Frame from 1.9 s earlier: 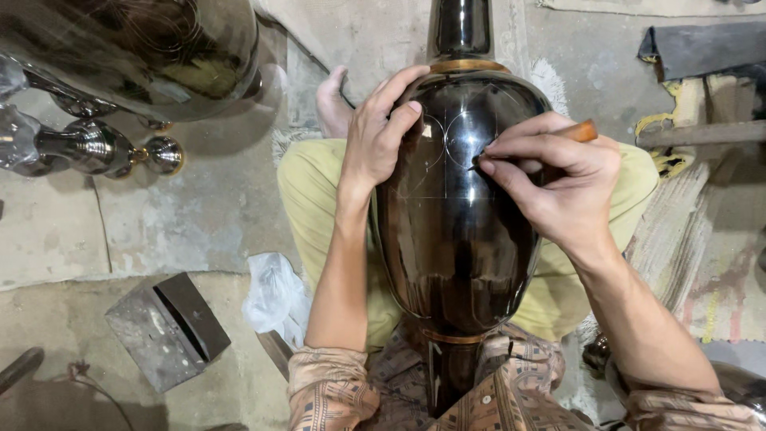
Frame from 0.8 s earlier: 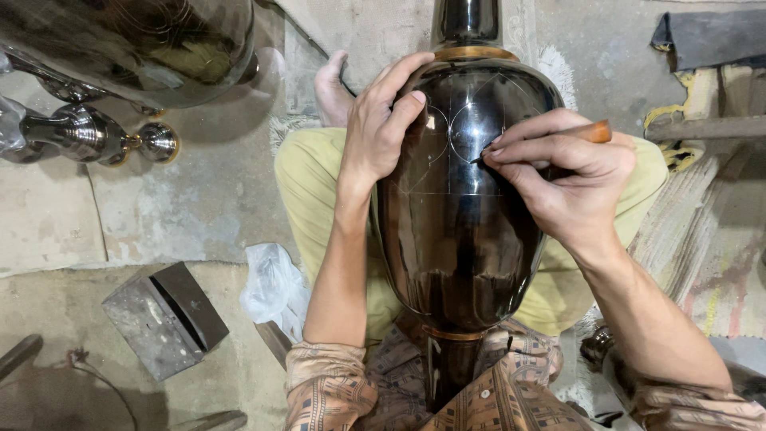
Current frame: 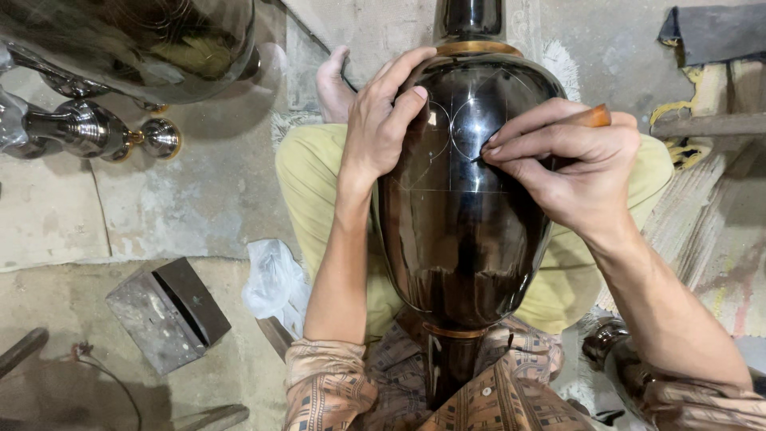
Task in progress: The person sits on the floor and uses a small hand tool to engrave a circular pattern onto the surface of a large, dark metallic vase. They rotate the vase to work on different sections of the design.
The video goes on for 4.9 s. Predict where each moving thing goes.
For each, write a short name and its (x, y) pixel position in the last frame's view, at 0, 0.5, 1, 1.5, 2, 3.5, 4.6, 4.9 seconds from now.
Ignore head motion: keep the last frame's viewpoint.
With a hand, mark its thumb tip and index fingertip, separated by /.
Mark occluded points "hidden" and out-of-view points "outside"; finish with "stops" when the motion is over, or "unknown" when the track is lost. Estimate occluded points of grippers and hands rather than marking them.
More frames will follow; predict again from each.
large dark metallic vase with gold rings: (466, 189) (466, 192) (470, 192) (469, 194) (471, 198) (478, 195) (485, 198) (486, 199)
engraving tool with orange handle: (547, 136) (544, 138) (549, 142) (553, 145) (597, 177) (578, 167) (580, 169) (581, 173)
left hand: (420, 90)/(428, 51) (418, 94)/(426, 54) (418, 95)/(431, 56) (418, 98)/(431, 58) (422, 98)/(432, 56) (437, 106)/(444, 55) (437, 106)/(449, 59) (439, 106)/(451, 60)
right hand: (498, 150)/(498, 153) (499, 154)/(497, 152) (506, 162)/(502, 162) (507, 166)/(506, 167) (549, 178)/(568, 168) (519, 175)/(526, 175) (536, 194)/(529, 193) (536, 190)/(530, 191)

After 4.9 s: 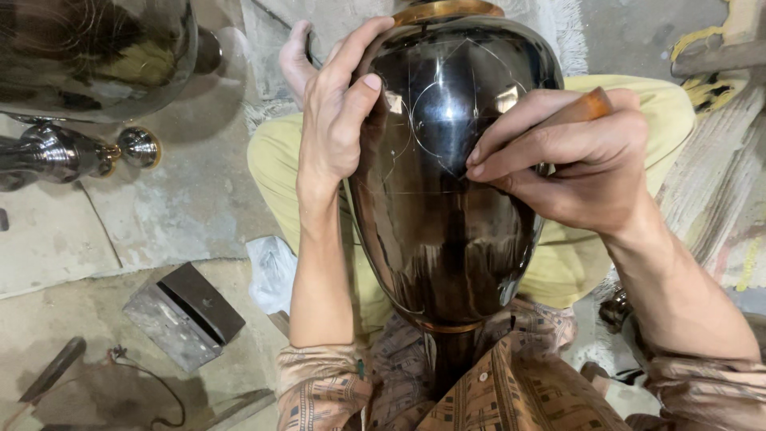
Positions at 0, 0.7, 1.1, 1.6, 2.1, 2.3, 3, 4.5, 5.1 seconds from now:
engraving tool with orange handle: (540, 136) (547, 141) (584, 142) (595, 166) (593, 172) (591, 169) (591, 181) (564, 201) (567, 194)
left hand: (376, 78)/(385, 17) (374, 81)/(386, 19) (369, 79)/(381, 20) (378, 80)/(390, 21) (378, 82)/(389, 22) (378, 81)/(389, 21) (380, 80)/(391, 19) (376, 79)/(384, 23) (334, 75)/(356, 44)
right hand: (495, 161)/(482, 166) (505, 179)/(495, 182) (527, 148)/(529, 149) (538, 154)/(555, 154) (537, 157)/(552, 159) (534, 156)/(546, 160) (531, 163)/(548, 167) (506, 192)/(515, 196) (560, 142)/(533, 188)

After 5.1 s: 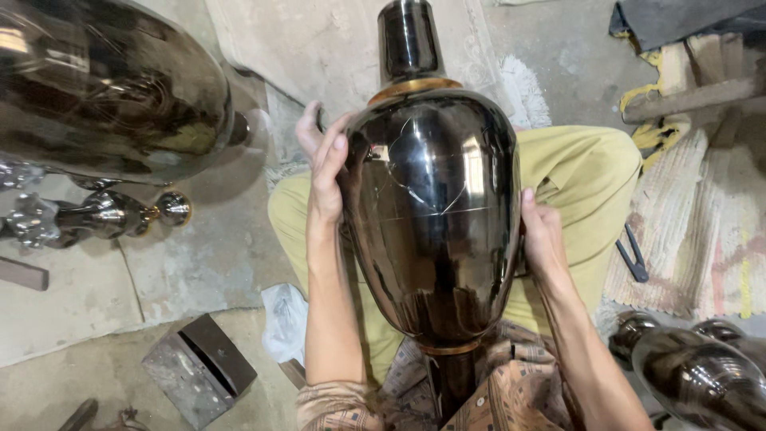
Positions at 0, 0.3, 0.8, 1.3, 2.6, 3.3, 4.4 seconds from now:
engraving tool with orange handle: (533, 227) (537, 227) (568, 215) (483, 148) (479, 154) (483, 157) (501, 174)
left hand: (338, 139)/(355, 117) (324, 153)/(353, 134) (363, 127)/(378, 93) (366, 127)/(376, 88) (366, 129)/(375, 92) (368, 131)/(379, 95) (367, 135)/(381, 96)
right hand: (527, 188)/(512, 228) (509, 220)/(524, 190) (533, 208)/(534, 177) (440, 167)/(438, 144) (440, 172)/(438, 173) (458, 183)/(448, 184) (477, 200)/(473, 205)

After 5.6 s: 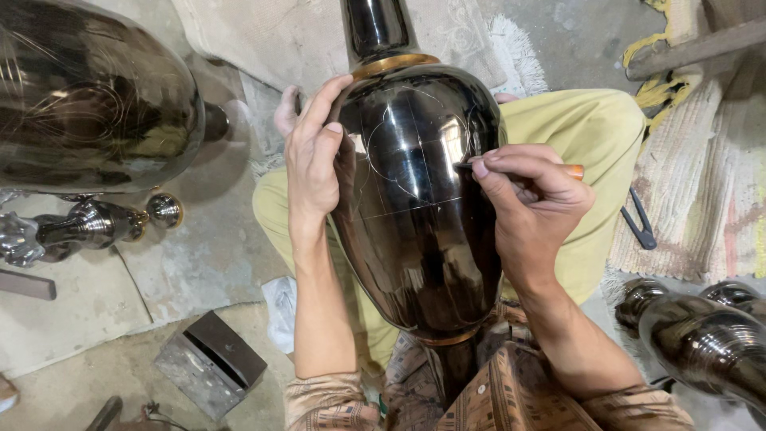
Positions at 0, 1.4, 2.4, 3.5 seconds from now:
engraving tool with orange handle: (523, 169) (518, 179) (514, 187) (502, 197)
right hand: (480, 167)/(489, 164) (472, 177)/(482, 177) (466, 183)/(476, 186) (457, 201)/(464, 199)

